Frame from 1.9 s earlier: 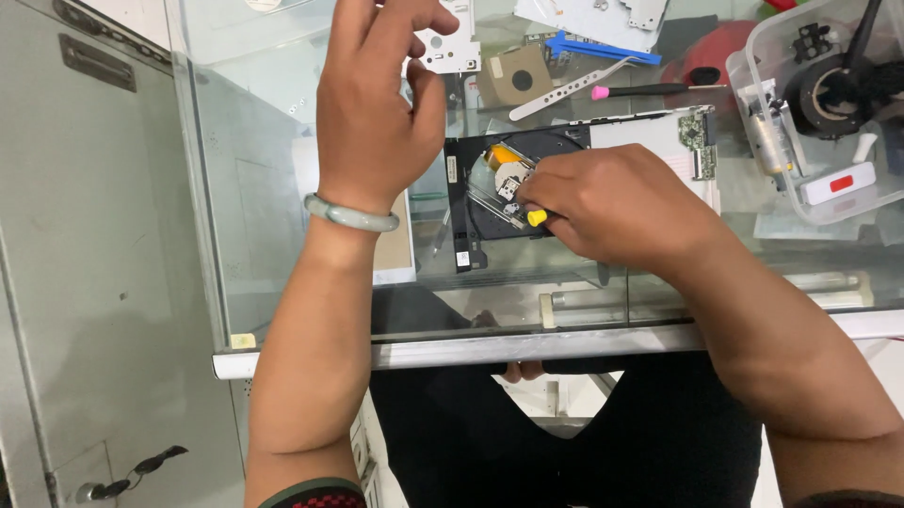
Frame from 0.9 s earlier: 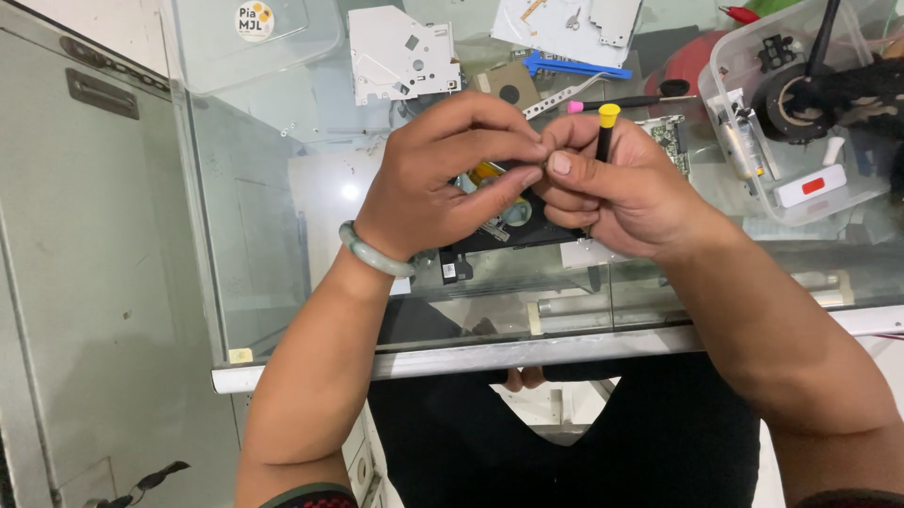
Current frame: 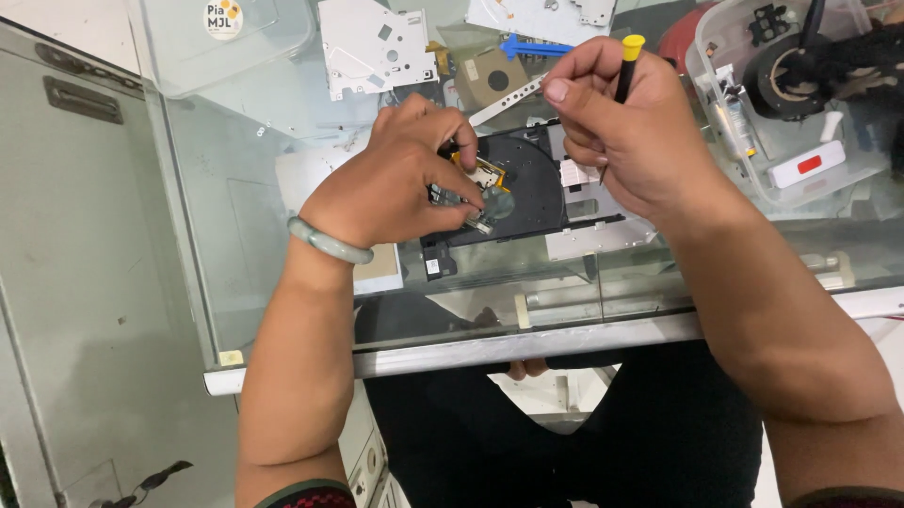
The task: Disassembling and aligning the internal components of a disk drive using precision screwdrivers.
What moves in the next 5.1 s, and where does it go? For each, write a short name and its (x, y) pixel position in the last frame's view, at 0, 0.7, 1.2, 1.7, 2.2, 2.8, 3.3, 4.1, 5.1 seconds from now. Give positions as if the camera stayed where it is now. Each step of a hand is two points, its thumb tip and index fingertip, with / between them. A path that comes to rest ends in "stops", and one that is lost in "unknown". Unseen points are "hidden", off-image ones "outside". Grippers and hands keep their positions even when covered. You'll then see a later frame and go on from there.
black precision screwdriver with yellow cap: (620, 96) (616, 106) (613, 115) (632, 89) (530, 215) (531, 234) (526, 245) (527, 246) (558, 206)
left hand: (478, 214)/(484, 211) (476, 208)/(480, 212) (477, 209)/(485, 211) (478, 210)/(484, 212) (407, 144)/(438, 143) (408, 147)/(426, 137) stops
right hand: (551, 85)/(562, 90) (541, 103)/(548, 104) (536, 120)/(544, 113) (581, 77)/(552, 106) (543, 210)/(499, 198) (537, 218)/(504, 219) (532, 231)/(488, 213) (525, 224)/(490, 212) (508, 179)/(484, 175)

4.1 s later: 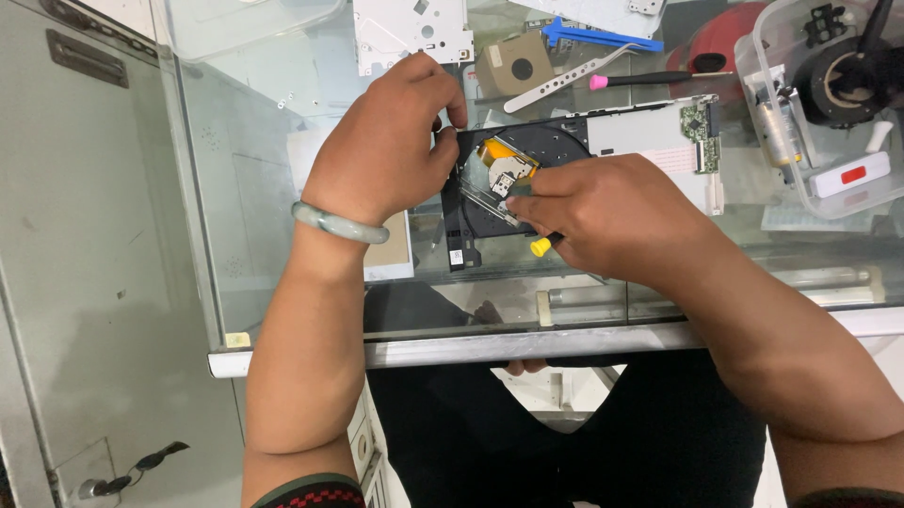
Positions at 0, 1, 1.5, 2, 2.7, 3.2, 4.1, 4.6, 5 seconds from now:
black precision screwdriver with yellow cap: (552, 241) (599, 202) (547, 229) (547, 221) (567, 207) (596, 171) (590, 197) (579, 191) (548, 211)
left hand: (437, 133)/(456, 128) (442, 134)/(459, 124) (440, 132)/(458, 123) (442, 132)/(459, 124) (454, 129)/(477, 123) (524, 168)/(535, 175) (540, 141)/(551, 139) (510, 132)/(534, 121) (454, 83)/(471, 68)
right hand: (552, 218)/(516, 204) (548, 170)/(522, 165) (564, 222)/(511, 198) (566, 213)/(527, 197) (538, 192)/(524, 193) (534, 172)/(531, 170) (567, 130)/(560, 142) (553, 142)/(548, 152) (544, 209)/(524, 194)

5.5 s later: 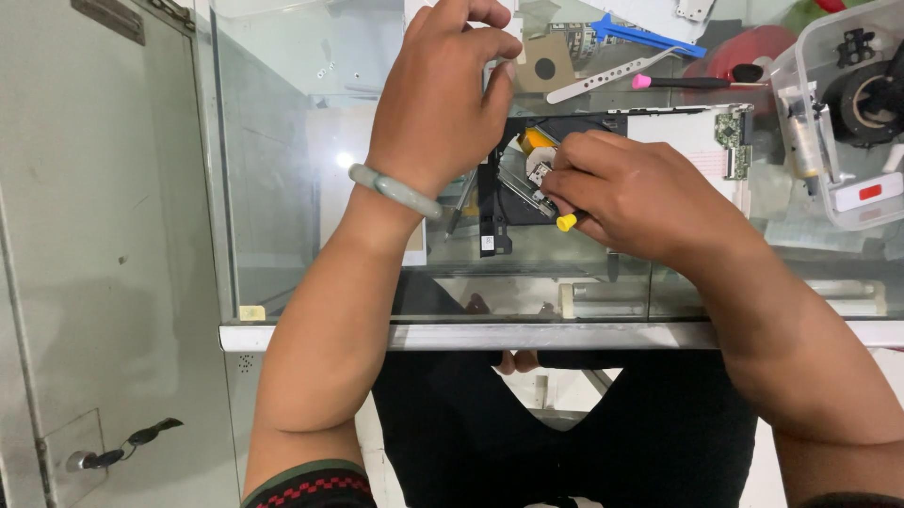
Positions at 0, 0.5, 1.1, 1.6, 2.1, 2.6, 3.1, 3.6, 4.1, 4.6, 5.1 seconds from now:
black precision screwdriver with yellow cap: (575, 219) (578, 220) (582, 207) (595, 174) (589, 167) (582, 186) (623, 155) (644, 166) (668, 185) (659, 194) (635, 194)
left hand: (503, 60)/(517, 55) (504, 64)/(515, 56) (509, 67)/(519, 56) (511, 109)/(534, 90) (510, 136)/(540, 111) (514, 132)/(538, 107) (566, 173)/(550, 176) (591, 144)/(579, 160) (591, 145)/(570, 166) (587, 149)/(580, 169) (556, 111)/(561, 118)
right hand: (580, 200)/(560, 189) (587, 202)/(565, 193) (605, 203)/(565, 195) (568, 185)/(562, 188) (571, 181)/(569, 190) (587, 191)/(571, 173) (582, 150)/(582, 151) (593, 138)/(598, 136) (596, 146)/(594, 145) (595, 144)/(598, 148) (591, 162)/(591, 164)

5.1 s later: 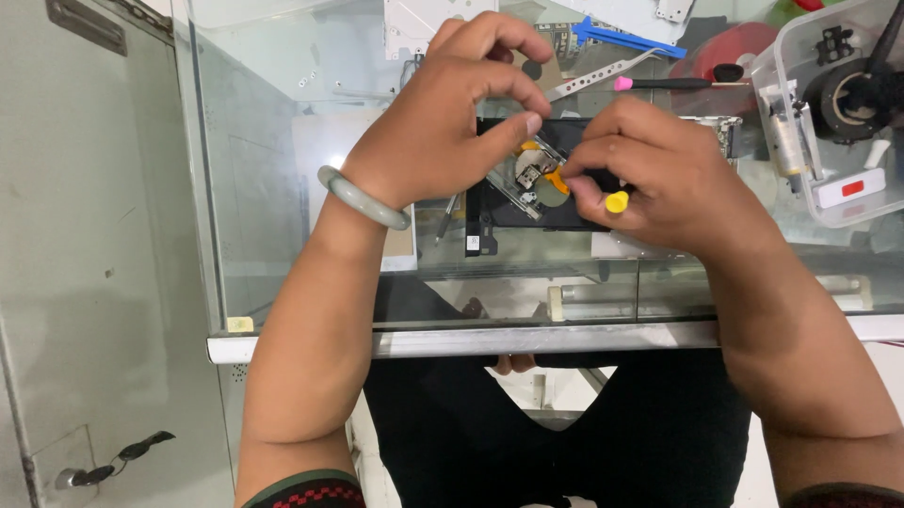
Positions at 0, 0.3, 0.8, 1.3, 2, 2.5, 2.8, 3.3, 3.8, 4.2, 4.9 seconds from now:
black precision screwdriver with yellow cap: (617, 198) (572, 204) (568, 199) (561, 211) (587, 190) (607, 167) (603, 168) (598, 169) (588, 191) stops
left hand: (536, 117)/(541, 124) (530, 115)/(524, 120) (529, 117)/(518, 124) (529, 117)/(517, 125) (523, 120)/(514, 116) (518, 187)/(534, 117) (521, 185)/(536, 117) (522, 185)/(537, 117) (523, 184)/(537, 120) (513, 185)/(537, 126) (513, 176)/(533, 134)
right hand: (574, 166)/(572, 168) (565, 199)/(550, 198) (562, 200)/(544, 190) (573, 197)/(544, 193) (568, 170)/(538, 170) (573, 176)/(566, 177) (573, 172)/(566, 176) (568, 174)/(563, 175) (550, 208)/(562, 192) stops

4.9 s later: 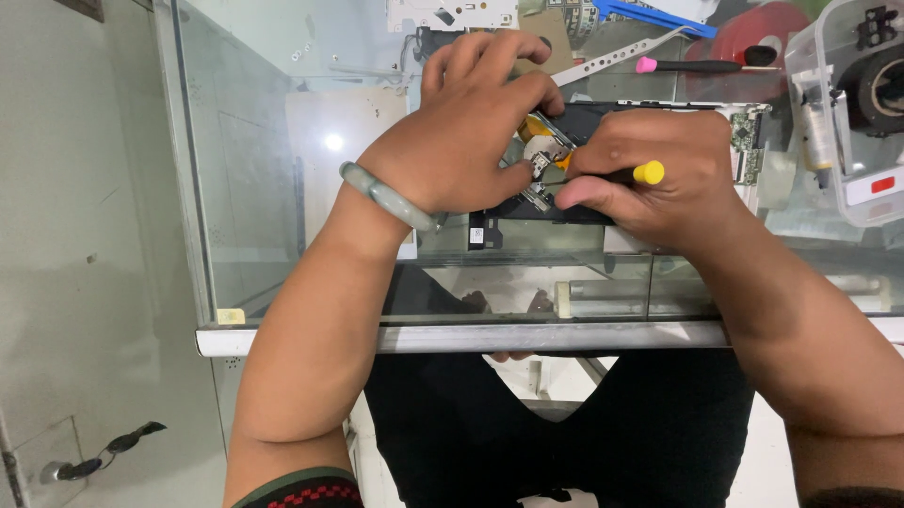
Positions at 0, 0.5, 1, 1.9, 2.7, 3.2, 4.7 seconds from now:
black precision screwdriver with yellow cap: (607, 178) (608, 175) (612, 175) (611, 176) (606, 187) (609, 180) (587, 179)
left hand: (522, 164)/(545, 120) (529, 171)/(548, 115) (530, 171)/(549, 116) (533, 174)/(550, 115) (533, 174)/(549, 114) (535, 172)/(550, 115) (564, 197)/(552, 182)
right hand: (559, 196)/(577, 184) (557, 195)/(576, 182) (564, 195)/(581, 182) (560, 196)/(576, 180) (552, 211)/(575, 185) (562, 201)/(575, 182) (522, 208)/(553, 173)

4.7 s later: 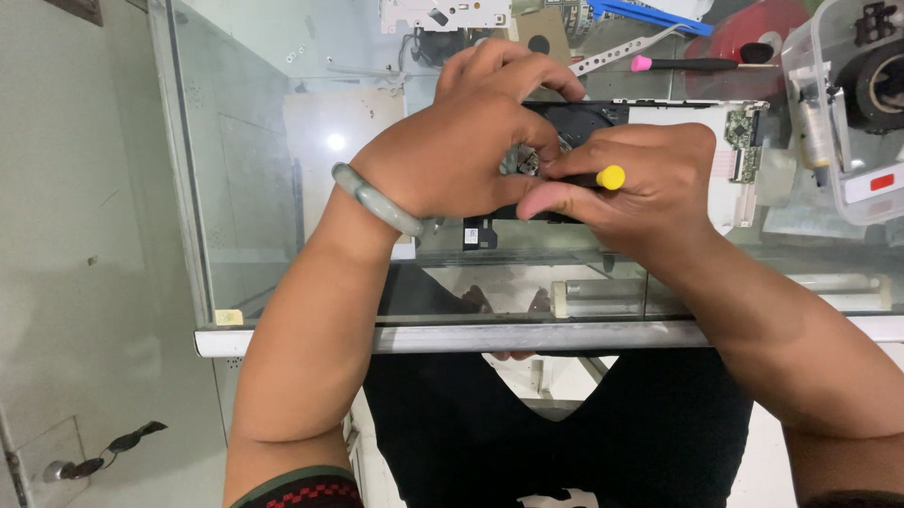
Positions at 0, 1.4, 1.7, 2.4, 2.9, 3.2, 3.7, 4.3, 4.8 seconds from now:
black precision screwdriver with yellow cap: (582, 179) (562, 177) (563, 175) (582, 167) (579, 175) (565, 184) (571, 174) (578, 162) hidden
left hand: (560, 198)/(548, 183) (548, 179)/(550, 195) (550, 182)/(563, 191) (567, 199)/(562, 185) (574, 209)/(555, 180) (558, 200)/(540, 183) (565, 214)/(558, 164) (568, 205)/(558, 183) (562, 185)/(543, 183)
right hand: (517, 209)/(549, 174) (588, 168)/(562, 156) (575, 165)/(573, 146) (535, 198)/(569, 128) (527, 203)/(554, 150) (554, 209)/(545, 154) (567, 173)/(546, 162) (562, 175)/(571, 133) (564, 175)/(556, 146)

